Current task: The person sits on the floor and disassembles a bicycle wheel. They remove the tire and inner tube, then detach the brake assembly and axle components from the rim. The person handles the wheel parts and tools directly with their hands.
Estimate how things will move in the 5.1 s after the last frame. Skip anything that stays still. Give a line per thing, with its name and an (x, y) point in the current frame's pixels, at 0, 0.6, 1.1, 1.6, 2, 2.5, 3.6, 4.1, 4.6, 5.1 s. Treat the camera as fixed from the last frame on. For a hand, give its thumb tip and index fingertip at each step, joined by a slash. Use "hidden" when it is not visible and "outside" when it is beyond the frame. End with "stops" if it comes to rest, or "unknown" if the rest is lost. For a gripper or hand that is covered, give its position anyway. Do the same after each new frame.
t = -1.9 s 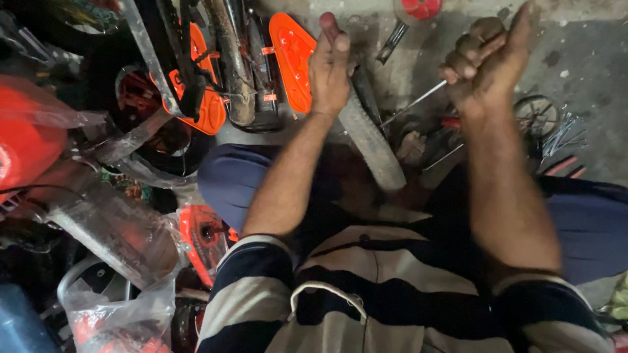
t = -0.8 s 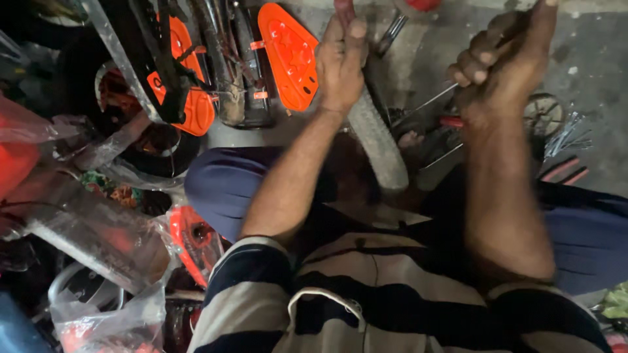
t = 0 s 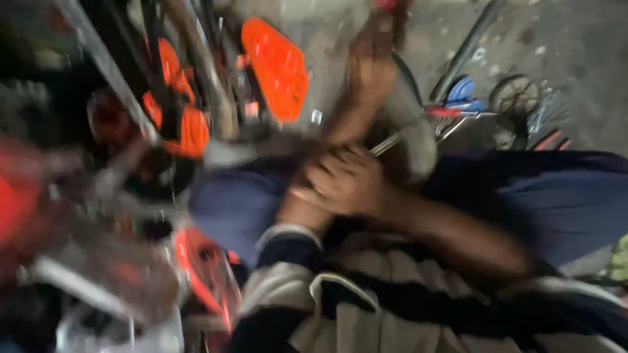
small grey bicycle tire: (412, 118) (393, 156) (387, 150) (432, 73) (389, 58) (421, 98) (421, 84) (421, 86) (428, 84) (418, 82)
black spoked wheel rim with hub: (394, 114) (397, 124) (401, 130) (442, 89) (398, 73) (427, 106) (425, 94) (426, 97) (430, 96) (422, 92)
red-handled screwdriver: (387, 10) (402, 37) (391, 66) (429, 157) (373, 118) (369, 95) (364, 49) (369, 51) (358, 58) (344, 47)
orange-brown-handled screwdriver: (383, 147) (394, 143) hidden hidden hidden (364, 127) (499, 109) (486, 106) (490, 92) (477, 113)
left hand: (391, 32)/(388, 10) (414, 52)/(401, 41) (412, 56)/(401, 57) (471, 142)/(443, 141) (400, 106)/(380, 64) (410, 79)/(404, 50) (413, 47)/(411, 30) (417, 55)/(412, 29) (407, 54)/(407, 33) (397, 47)/(386, 52)
right hand: (297, 192)/(320, 174) (375, 154)/(402, 114) (354, 165)/(369, 149) (351, 153)/(368, 127) (333, 118)/(345, 98) (346, 140)/(362, 124) (506, 140)/(501, 120) (493, 124)/(489, 104) (505, 115)/(495, 94) (475, 134)/(479, 127)

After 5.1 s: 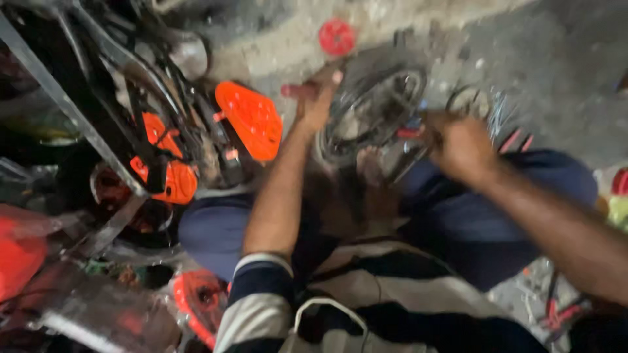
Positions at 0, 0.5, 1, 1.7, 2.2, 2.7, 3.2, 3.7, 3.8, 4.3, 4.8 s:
small grey bicycle tire: (373, 106) (370, 95) (371, 101) (381, 105) (401, 105) (387, 117) (380, 115) (379, 134) (370, 130) (379, 113) (383, 103)
black spoked wheel rim with hub: (379, 114) (378, 107) (380, 115) (388, 123) (403, 122) (394, 129) (372, 138) (384, 142) (375, 138) (384, 119) (384, 112)
red-handled screwdriver: (300, 91) (311, 108) (310, 125) (321, 123) (352, 109) (344, 111) (354, 110) (602, 141) outside hidden hidden
orange-brown-handled screwdriver: (420, 120) (423, 108) (423, 119) (377, 49) (419, 85) (462, 121) (511, 129) (571, 139) outside (603, 135) (567, 128)
left hand: (342, 81)/(340, 88) (346, 91)/(341, 81) (349, 96)/(344, 76) (359, 106)/(351, 101) (379, 112)/(367, 120) (373, 105)/(360, 91) (360, 125)/(358, 80) (379, 130)/(361, 84) (382, 117)/(359, 88) (381, 107)/(371, 57) (389, 99)/(378, 58)
right hand: (424, 138)/(427, 131) (426, 117)/(424, 109) (417, 132)/(440, 107) outside unknown

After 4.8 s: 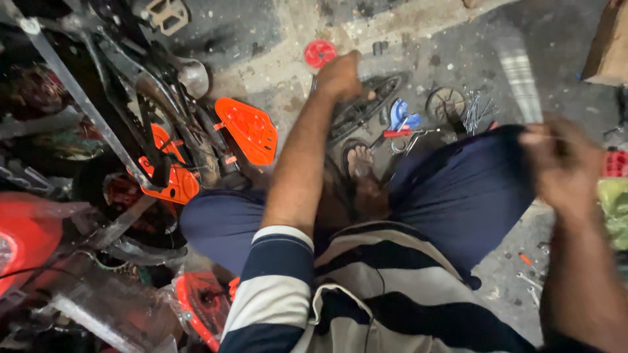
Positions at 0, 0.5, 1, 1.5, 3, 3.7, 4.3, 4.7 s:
small grey bicycle tire: (365, 103) (359, 105) (360, 108) (362, 102) (363, 113) (389, 106) (356, 119) (343, 94)
black spoked wheel rim with hub: (367, 111) (362, 111) (363, 114) (366, 115) (363, 128) (393, 119) (357, 133) (353, 106)
orange-brown-handled screwdriver: (528, 103) (417, 100) (407, 117) (413, 111) (402, 145) (413, 78) (407, 133) (419, 173)
left hand: (370, 98)/(357, 63) (364, 97)/(350, 67) (358, 100)/(353, 66) (359, 105)/(358, 69) (375, 117)/(372, 74) (390, 136)/(382, 91) (376, 117)/(358, 84) (351, 94)/(319, 60)
right hand: (529, 137)/(534, 132) (425, 111)/(421, 101) (406, 128)/(404, 111) (415, 124)/(413, 110) (419, 161)/(420, 150) (432, 96)/(432, 97) (419, 151)/(415, 139) (432, 197)/(436, 185)

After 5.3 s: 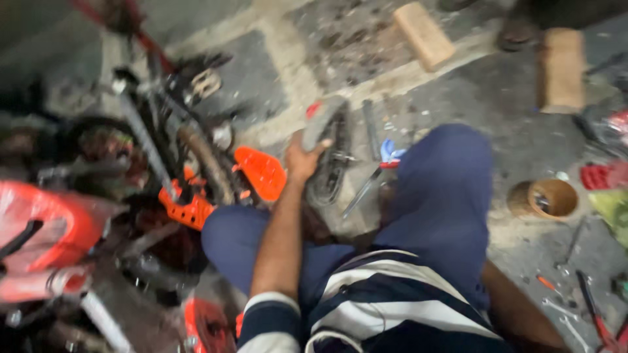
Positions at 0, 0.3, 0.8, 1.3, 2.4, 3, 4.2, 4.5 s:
small grey bicycle tire: (327, 147) (340, 164) (346, 164) (341, 166) (337, 161) (336, 159) (353, 157) (345, 157)
black spoked wheel rim with hub: (336, 154) (346, 168) (348, 169) (344, 172) (340, 165) (339, 163) (358, 172) (349, 169)
orange-brown-handled screwdriver: (398, 175) (395, 169) (391, 159) (377, 137) (367, 154) (364, 145) hidden hidden
left hand: (329, 144)/(308, 131) (341, 161)/(327, 134) (343, 154)/(332, 131) (338, 158)/(328, 140) (335, 151)/(322, 134) (333, 150)/(323, 132) (362, 172)/(345, 139) (358, 159)/(335, 145)
right hand: (479, 180)/(483, 180) (499, 178)/(501, 176) (406, 174)/(405, 165) (392, 157)/(392, 151) (379, 167)/(366, 150) (378, 155)/(372, 146) (371, 141)/(376, 138) (370, 139)/(372, 138)

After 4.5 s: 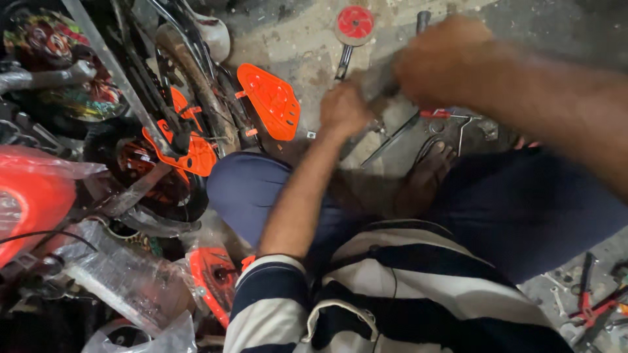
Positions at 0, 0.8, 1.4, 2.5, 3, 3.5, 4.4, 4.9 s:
small grey bicycle tire: (371, 98) (348, 94) (361, 97) (344, 111) (369, 99) (347, 101) (339, 97) (281, 54)
black spoked wheel rim with hub: (376, 116) (356, 101) (366, 109) (354, 119) (370, 119) (356, 109) (388, 121) (436, 68)
orange-brown-handled screwdriver: hidden hidden (452, 111) (409, 96) (426, 80) (461, 104) (398, 129) (357, 144)
left hand: (390, 103)/(358, 76) (359, 65)/(329, 51) (372, 90)/(353, 61) (353, 98)/(339, 60) (377, 120)/(368, 64) (360, 84)/(325, 55) (323, 46)/(291, 55) (261, 69)/(240, 77)
right hand: (429, 89)/(429, 84) (410, 167)/(413, 162) (463, 130)/(464, 114) (420, 124)/(411, 104) (449, 85)/(427, 85) (460, 123)/(466, 105) (422, 95)/(406, 102) (482, 65)/(467, 85)

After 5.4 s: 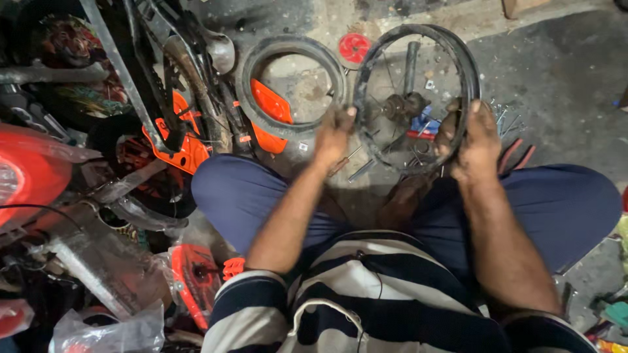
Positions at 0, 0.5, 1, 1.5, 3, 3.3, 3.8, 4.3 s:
black spoked wheel rim with hub: (416, 100) (405, 104) (404, 93) (385, 98) (383, 120) (378, 120) (383, 116) (395, 130)
left hand: (349, 116)/(339, 114) (338, 112)/(348, 115) (334, 88)/(330, 78) (341, 95)/(330, 83) (354, 112)/(341, 98) (347, 105)/(337, 96) (343, 102)/(337, 94) (342, 102)/(345, 99)
right hand: (479, 103)/(455, 109) (479, 109)/(457, 107) (474, 104)/(461, 103) (451, 108)/(423, 113) (418, 109)/(433, 105) (413, 114)/(430, 107) (400, 121)/(397, 116) (412, 131)/(407, 126)

